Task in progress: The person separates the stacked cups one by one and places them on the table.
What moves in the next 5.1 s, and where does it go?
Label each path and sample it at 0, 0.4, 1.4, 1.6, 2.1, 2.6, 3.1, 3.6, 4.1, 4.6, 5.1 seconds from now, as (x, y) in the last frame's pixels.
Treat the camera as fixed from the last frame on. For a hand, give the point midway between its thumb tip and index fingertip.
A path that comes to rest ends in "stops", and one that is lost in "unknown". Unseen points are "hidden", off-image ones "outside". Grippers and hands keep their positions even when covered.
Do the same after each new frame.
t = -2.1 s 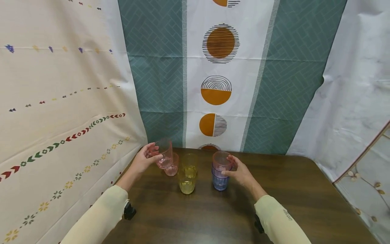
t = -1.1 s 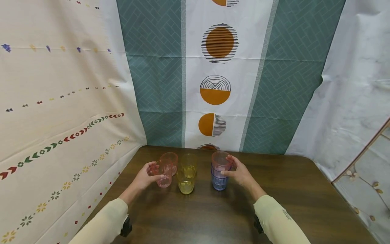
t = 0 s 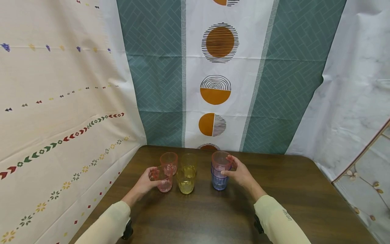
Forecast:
left hand: (158, 175) (158, 174) (160, 155) (165, 151) (183, 147) (204, 152) (215, 157) (217, 159) (219, 159) (217, 157) (217, 150)

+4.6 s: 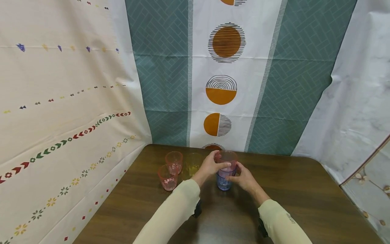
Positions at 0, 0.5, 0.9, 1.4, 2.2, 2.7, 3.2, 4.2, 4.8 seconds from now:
pink translucent cup: (226, 163) (226, 156) (224, 153) (211, 151) (192, 166) (187, 179) (186, 191) (189, 198) (192, 202)
left hand: (222, 157) (222, 150) (220, 146) (205, 144) (184, 160) (180, 174) (179, 186) (181, 195) (179, 185)

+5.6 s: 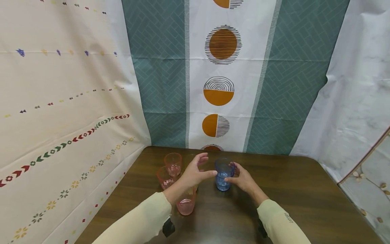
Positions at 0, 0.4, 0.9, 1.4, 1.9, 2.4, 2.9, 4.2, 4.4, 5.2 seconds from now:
blue translucent cup: (224, 173) (224, 173) (225, 172) (224, 172) (225, 171) (225, 171) (224, 166) (205, 146) (199, 146) (169, 164)
left hand: (210, 163) (220, 159) (221, 161) (219, 163) (222, 167) (222, 167) (220, 159) (200, 138) (193, 139) (164, 158)

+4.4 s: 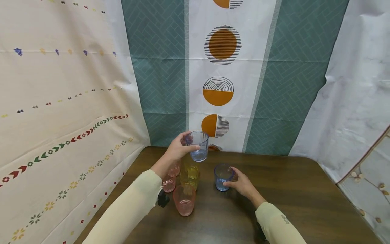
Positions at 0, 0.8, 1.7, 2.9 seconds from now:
blue translucent cup: (198, 146) (169, 165) (160, 194) (160, 198)
left hand: (193, 139) (163, 159) (154, 189) (154, 194)

